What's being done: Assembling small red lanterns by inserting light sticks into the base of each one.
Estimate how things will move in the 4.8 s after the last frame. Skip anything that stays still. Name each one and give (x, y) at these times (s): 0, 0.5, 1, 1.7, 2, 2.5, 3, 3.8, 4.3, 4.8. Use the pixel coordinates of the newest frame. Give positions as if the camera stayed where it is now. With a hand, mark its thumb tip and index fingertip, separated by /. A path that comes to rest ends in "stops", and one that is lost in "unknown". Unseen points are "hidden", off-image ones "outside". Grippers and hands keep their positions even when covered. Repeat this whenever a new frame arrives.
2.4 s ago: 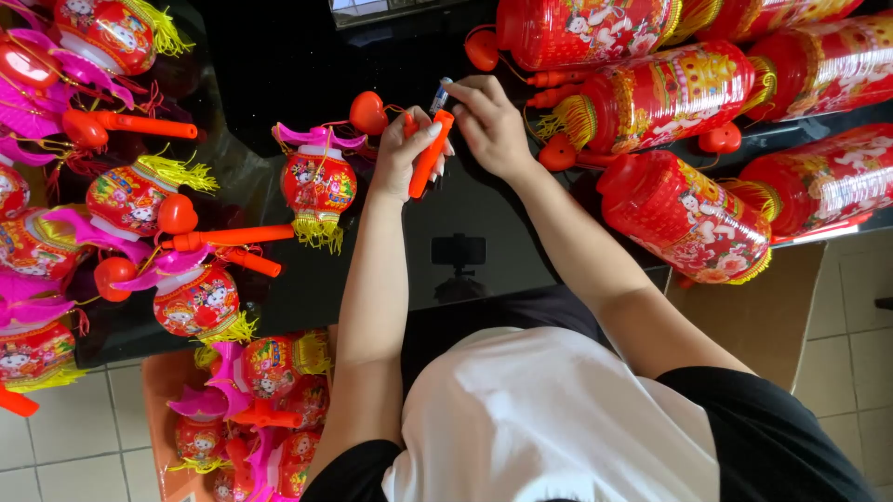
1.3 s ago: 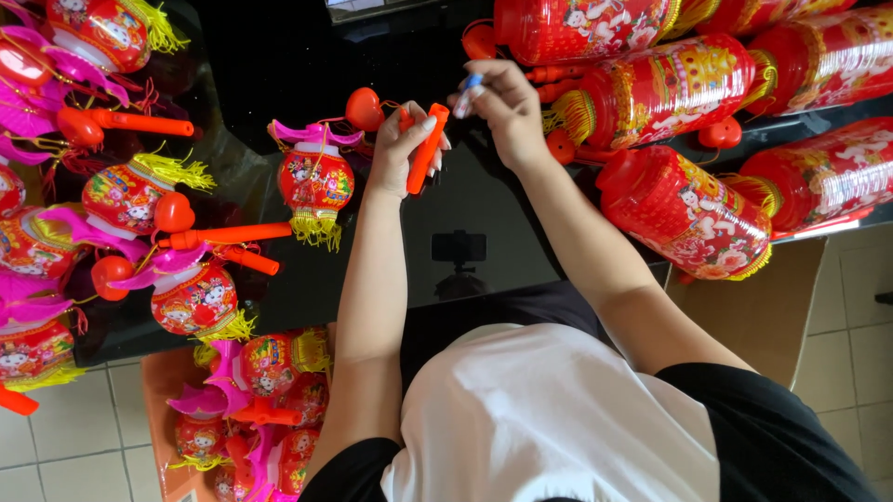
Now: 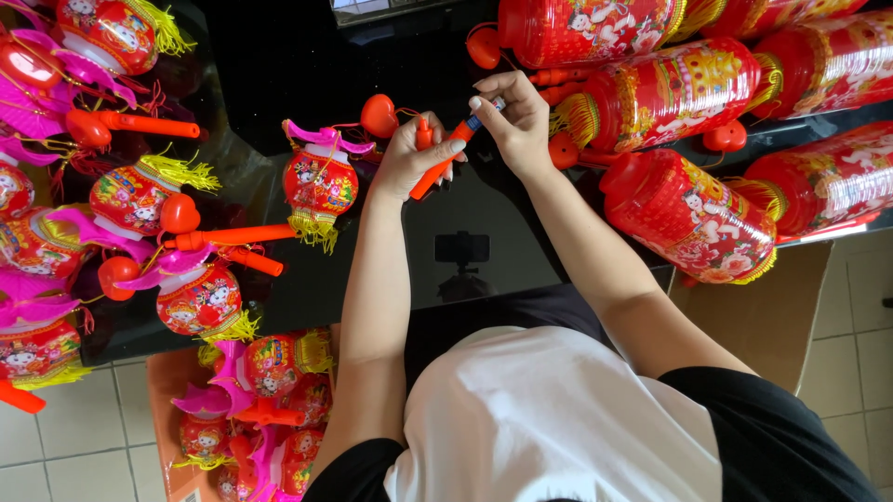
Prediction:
orange tube handle: (440, 162) (438, 161) (438, 163) (427, 115) (430, 112) (431, 123) (445, 115) (435, 118) (437, 119) (434, 126)
white and blue battery: (495, 106) (493, 108) (487, 113) (428, 85) (408, 88) hidden hidden hidden hidden hidden
left hand: (461, 144)/(436, 146) (460, 144)/(430, 144) (463, 154)/(430, 145) (431, 107)/(421, 121) (379, 98)/(390, 95) (392, 91)/(400, 87) (420, 97)/(415, 73) (420, 108)/(409, 83) (420, 113)/(410, 89) (411, 114)/(402, 91)
right hand: (474, 99)/(480, 91) (467, 108)/(481, 97) (461, 116)/(473, 103) (421, 156)/(438, 93) (440, 133)/(429, 102) (434, 138)/(436, 116) (439, 131)/(448, 109) (436, 137)/(441, 121) (442, 135)/(436, 129) (431, 140)/(438, 121)

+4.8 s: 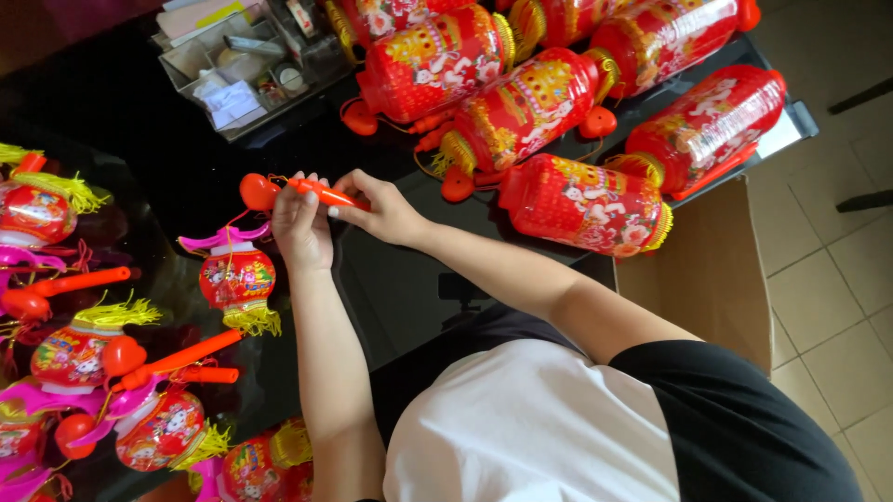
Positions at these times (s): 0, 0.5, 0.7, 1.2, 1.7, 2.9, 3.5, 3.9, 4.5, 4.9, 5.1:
small round red lantern with pink top: (237, 276) (237, 276) (237, 276) (237, 276) (284, 213) (317, 210) (303, 217) (298, 208) (347, 254) (377, 290) (355, 271)
orange tube handle: (333, 197) (332, 194) (340, 192) (342, 176) (360, 176) (367, 183) (369, 177) (366, 175) (374, 228) (402, 253) (411, 243)
left hand: (311, 193)/(297, 176) (312, 192)/(304, 172) (322, 194)/(328, 171) (276, 219)/(197, 187) (236, 206)/(257, 190) (306, 227)/(305, 194) (295, 239)/(293, 196) (294, 231)/(287, 195) (356, 277)/(329, 252) (386, 320)/(339, 296) (397, 307)/(347, 271)
right hand: (331, 211)/(332, 193) (333, 194)/(337, 218) (336, 191)/(346, 215) (340, 180)/(353, 201) (353, 160)/(344, 179) (360, 157)/(354, 175) (367, 154)/(349, 171) (363, 155)/(346, 163) (398, 265)/(378, 250) (432, 290)/(408, 277) (408, 275)/(406, 253)

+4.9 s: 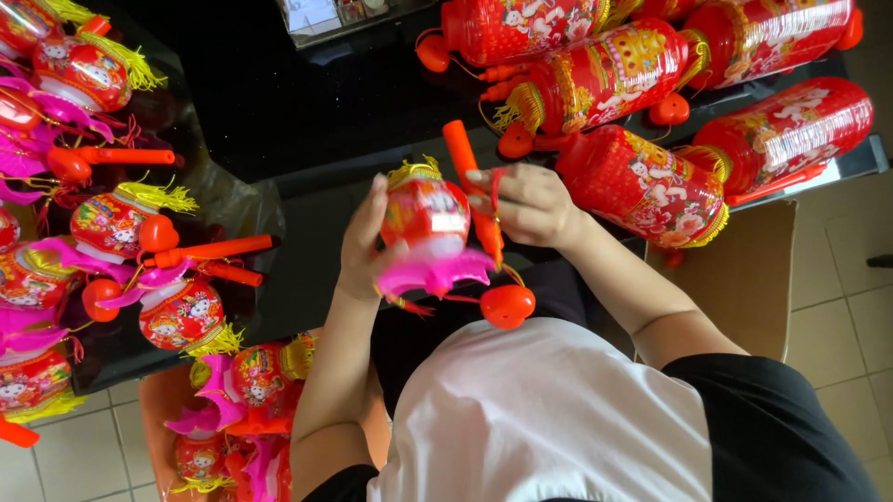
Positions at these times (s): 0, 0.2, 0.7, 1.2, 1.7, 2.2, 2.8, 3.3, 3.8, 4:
small round red lantern with pink top: (424, 220) (409, 195) (344, 174) (300, 142) stops
orange tube handle: (470, 179) (476, 175) (450, 157) (449, 143) (432, 132) stops
left hand: (424, 254)/(391, 214) (441, 240)/(401, 193) (350, 173)/(293, 171) (440, 119)/(447, 105) (412, 125)/(415, 105) (396, 121)/(397, 104) (383, 118)/(391, 106) stops
right hand: (492, 222)/(469, 205) (466, 206)/(468, 184) (438, 128)/(425, 139) (440, 131)/(440, 147) (434, 141)/(432, 150) (444, 134)/(447, 129) (439, 148)/(447, 127) (436, 141)/(435, 119) (436, 143)/(439, 121) (444, 141)/(445, 137)

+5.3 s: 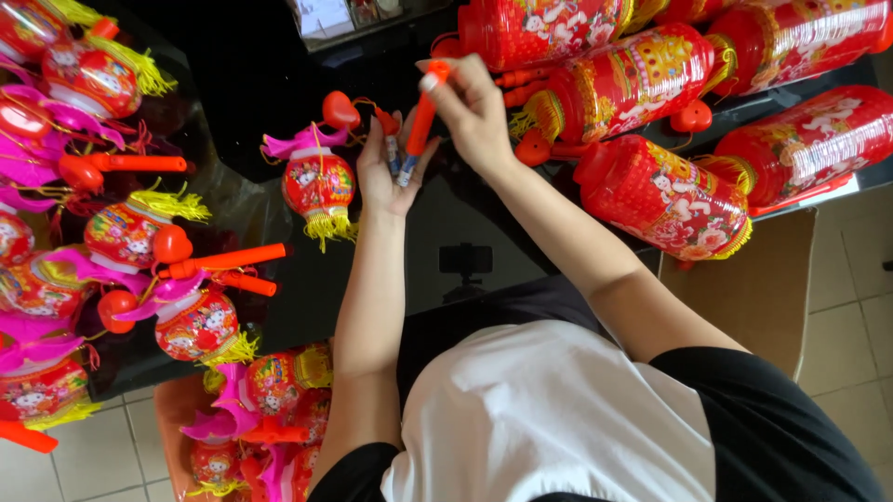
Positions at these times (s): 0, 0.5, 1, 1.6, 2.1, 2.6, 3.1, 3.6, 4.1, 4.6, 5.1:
orange tube handle: (424, 114) (414, 151) (422, 154) (432, 158) (427, 145) (430, 143) (429, 139) (428, 136) (429, 139) (434, 140) (436, 140)
blue battery: (406, 172) hidden hidden (445, 96) stops
white and blue battery: (392, 152) hidden hidden (429, 92) stops
left hand: (375, 119)/(397, 118) (378, 122)/(404, 114) (389, 113)/(394, 105) (388, 117)/(394, 118) (385, 121)/(391, 105) (395, 118)/(389, 107) (401, 122)/(393, 100) (401, 122)/(389, 98) (401, 124)/(390, 99) (402, 123)/(389, 100) (410, 126)/(398, 106)
right hand: (427, 80)/(422, 63) (407, 167)/(406, 137) (430, 107)/(434, 83) (431, 181)/(429, 164) (434, 161)/(446, 150) (437, 154)/(443, 139) (449, 138)/(450, 168) (447, 141)/(440, 148) (443, 150)/(437, 145) (438, 155)/(444, 143) (435, 152)/(443, 143)

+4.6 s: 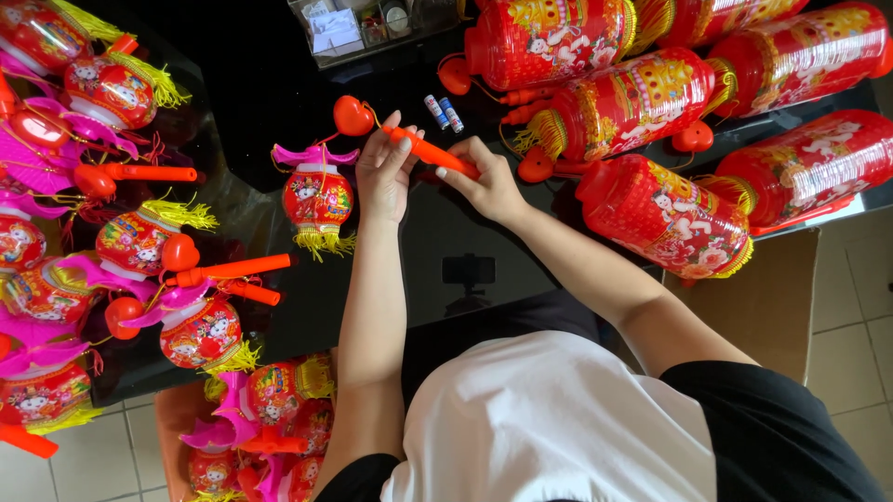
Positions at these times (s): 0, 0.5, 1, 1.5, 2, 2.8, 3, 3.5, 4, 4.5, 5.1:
small round red lantern with pink top: (318, 197) (318, 197) (318, 197) (318, 197) (318, 197) (318, 197) (318, 197) (318, 197) (318, 197) (339, 172) (403, 260)
orange tube handle: (440, 156) (441, 156) (436, 157) (436, 157) (435, 156) (441, 156) (436, 156) (439, 156) (441, 150) (444, 144) (499, 215)
left hand: (408, 140)/(396, 117) (416, 142)/(404, 123) (418, 143)/(407, 124) (419, 142)/(408, 125) (416, 142)/(405, 124) (416, 141)/(405, 124) (418, 140)/(406, 125) (415, 140)/(404, 126) (409, 146)/(421, 118) (363, 175)/(288, 132) (386, 244)/(393, 242)
right hand: (443, 171)/(449, 159) (440, 168)/(448, 159) (443, 160)/(441, 165) (445, 160)/(440, 164) (441, 161)/(443, 167) (437, 169)/(452, 156) (445, 158)/(443, 165) (437, 167)/(447, 157) (441, 161)/(448, 149) (454, 156)/(454, 155) (510, 208)/(485, 216)

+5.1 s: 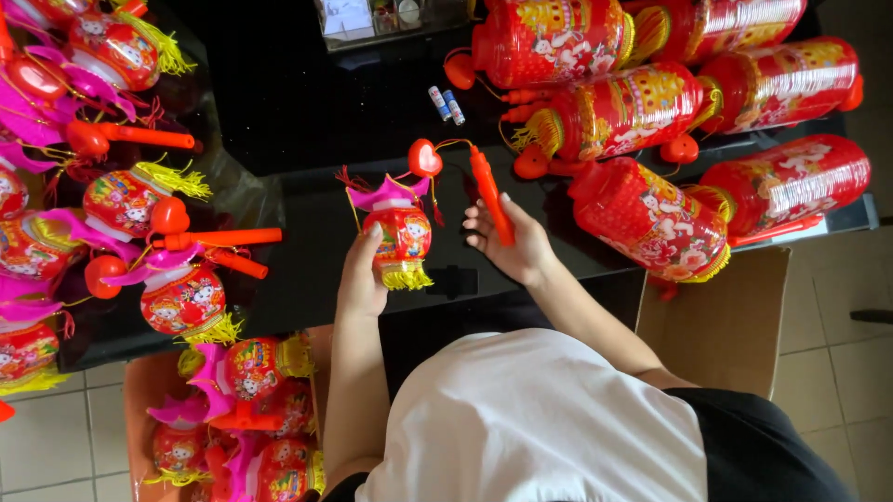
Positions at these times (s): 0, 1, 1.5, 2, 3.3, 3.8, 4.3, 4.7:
small round red lantern with pink top: (398, 233) (406, 261) (268, 374) (169, 440) (159, 456) stops
orange tube handle: (493, 202) (457, 237) (306, 330) (205, 447) (210, 454) stops
small round red lantern with pink top: (113, 52) hidden hidden hidden hidden hidden (311, 140) (422, 221)
left hand: (381, 221)/(387, 222) (415, 283)/(378, 262) (278, 386)/(249, 381) (161, 441)/(144, 431) unknown
right hand: (503, 197)/(478, 204) (464, 255)/(465, 236) (318, 339)/(304, 330) (210, 449)/(206, 445) (343, 173)/(341, 173) (344, 169)/(342, 164) (401, 188)/(397, 120) (422, 226)/(407, 214)

